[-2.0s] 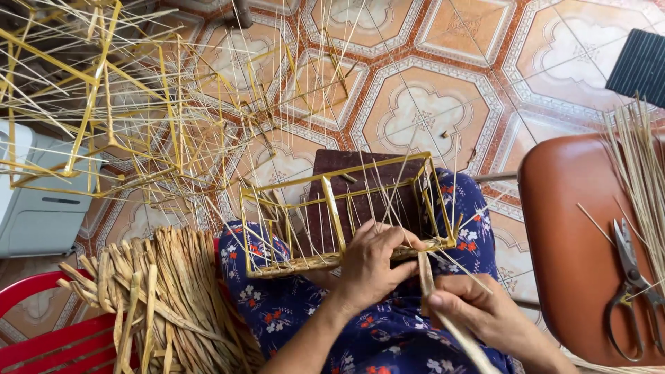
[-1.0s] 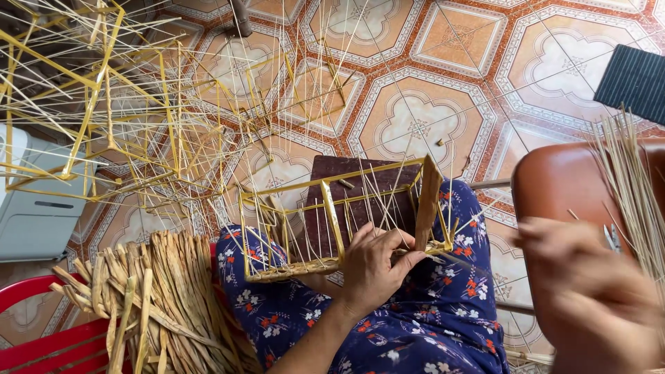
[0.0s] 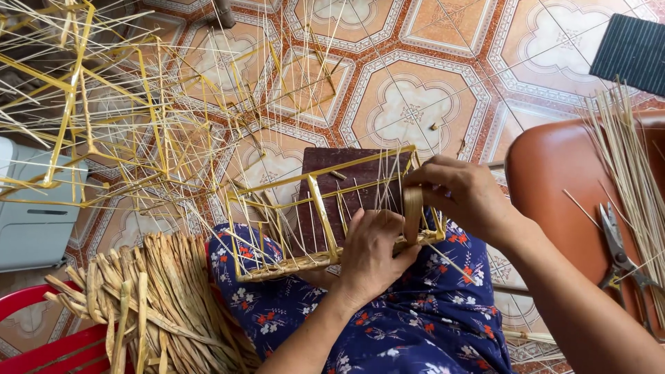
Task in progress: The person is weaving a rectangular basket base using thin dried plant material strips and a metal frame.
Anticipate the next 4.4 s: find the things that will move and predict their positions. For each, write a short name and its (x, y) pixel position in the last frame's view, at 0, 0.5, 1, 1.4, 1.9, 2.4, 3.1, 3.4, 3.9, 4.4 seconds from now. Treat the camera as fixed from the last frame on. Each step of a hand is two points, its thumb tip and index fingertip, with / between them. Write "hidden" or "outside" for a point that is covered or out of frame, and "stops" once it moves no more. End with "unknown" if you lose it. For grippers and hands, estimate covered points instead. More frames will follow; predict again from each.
dried plant strip: (412, 206) (410, 208) (404, 213) (417, 261) (443, 306) (398, 269) (435, 201) (427, 215) (418, 211) (410, 221)
left hand: (419, 250)/(404, 230) (414, 249)/(399, 218) (412, 239)/(401, 238) (410, 238)/(397, 245) (413, 237)/(397, 242) (421, 252)/(414, 246) (412, 228)/(395, 210) (428, 269)/(408, 237) (419, 249)/(407, 238) (413, 251)/(403, 226)
right hand: (420, 198)/(408, 185) (418, 189)/(407, 183) (442, 223)/(442, 214) (425, 288)/(428, 301) (440, 281)/(440, 295) (436, 280)/(425, 293) (432, 197)/(423, 184) (437, 203)/(429, 188) (424, 194)/(415, 182) (417, 215)/(407, 201)

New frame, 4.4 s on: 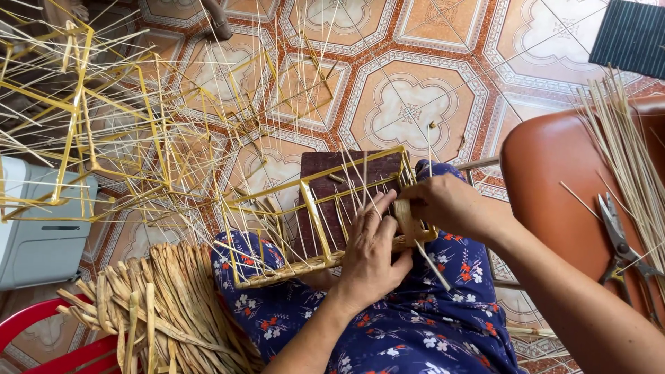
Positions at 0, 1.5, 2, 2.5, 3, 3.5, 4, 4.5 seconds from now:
dried plant strip: (405, 218) (469, 282) (416, 196) (421, 219) (416, 221) (421, 220) (488, 240) (406, 198)
left hand: (409, 249)/(397, 225) (421, 238)/(422, 236) (421, 234)/(411, 231) (425, 247)/(410, 225) (423, 248)/(403, 224) (421, 235)/(406, 234) (423, 238)/(419, 237) (422, 246)/(418, 225)
right hand: (412, 212)/(401, 198) (459, 275)/(463, 300) (434, 203)/(409, 190) (423, 214)/(414, 200) (413, 215)/(408, 207) (433, 250)/(435, 253) (550, 239)/(552, 269) (424, 178)/(418, 196)

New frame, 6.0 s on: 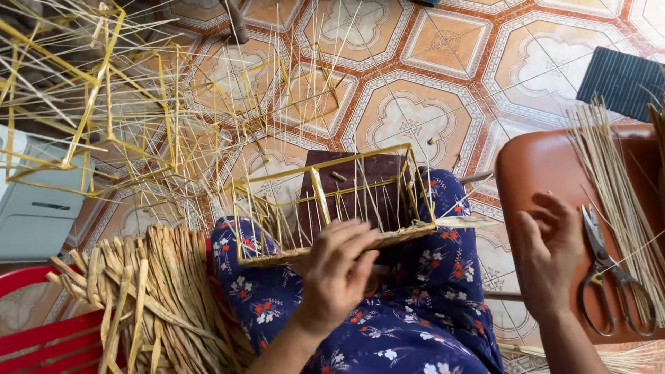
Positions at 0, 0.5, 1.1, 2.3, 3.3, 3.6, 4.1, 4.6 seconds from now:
metal basket frame with woven base: (332, 208) (326, 202) (325, 213) (333, 211) (339, 191) (335, 183) (344, 202) (349, 192)
left hand: (380, 252)/(374, 232) (368, 233)/(365, 200) (319, 240)/(304, 220) (226, 255)/(227, 244) (284, 278)/(263, 254) (297, 255)/(265, 238) (312, 289)/(290, 269) (271, 245)/(245, 225)
right hand: (510, 218)/(520, 202) (402, 221)/(397, 207) (429, 202)/(428, 182) (418, 223)/(413, 205) (427, 219)/(419, 201) (415, 195)/(403, 198) (421, 197)/(414, 199) (415, 216)/(410, 205)

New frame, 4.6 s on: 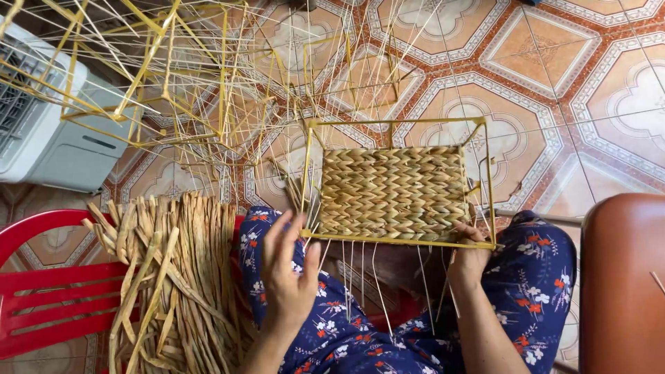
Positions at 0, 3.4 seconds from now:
left hand: (316, 245)/(294, 216) (406, 172)/(409, 174)

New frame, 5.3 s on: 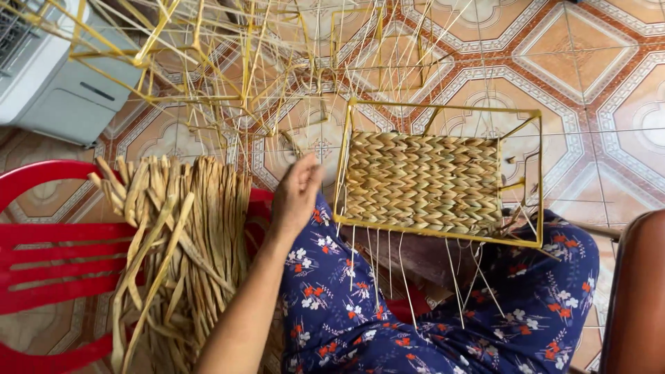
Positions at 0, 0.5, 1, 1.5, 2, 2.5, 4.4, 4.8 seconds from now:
metal basket frame with woven base: (428, 180) (445, 176) (448, 180) (436, 179) (429, 92) (500, 57) (594, 127) (594, 127)
bare metal frame with thin sticks: (376, 54) (376, 54) (376, 54) (376, 54) (376, 54) (376, 54) (378, 68) (394, 50)
left hand: (320, 168)/(311, 153) (350, 196)/(351, 164) (352, 205)/(355, 174) (351, 196)/(346, 168) (349, 159)/(365, 135) (426, 95)/(474, 97) (332, 94)/(325, 98) (359, 75)/(360, 79)

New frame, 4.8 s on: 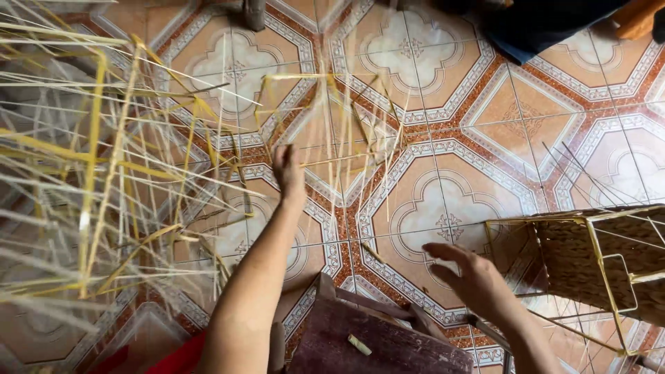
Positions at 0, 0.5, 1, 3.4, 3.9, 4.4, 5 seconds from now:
bare metal frame with thin sticks: (330, 125) (348, 171) outside hidden outside stops
left hand: (292, 148)/(295, 152) (242, 228)/(249, 246) outside outside outside unknown
right hand: (434, 267)/(427, 245) (514, 268)/(506, 249) outside/(527, 362) unknown

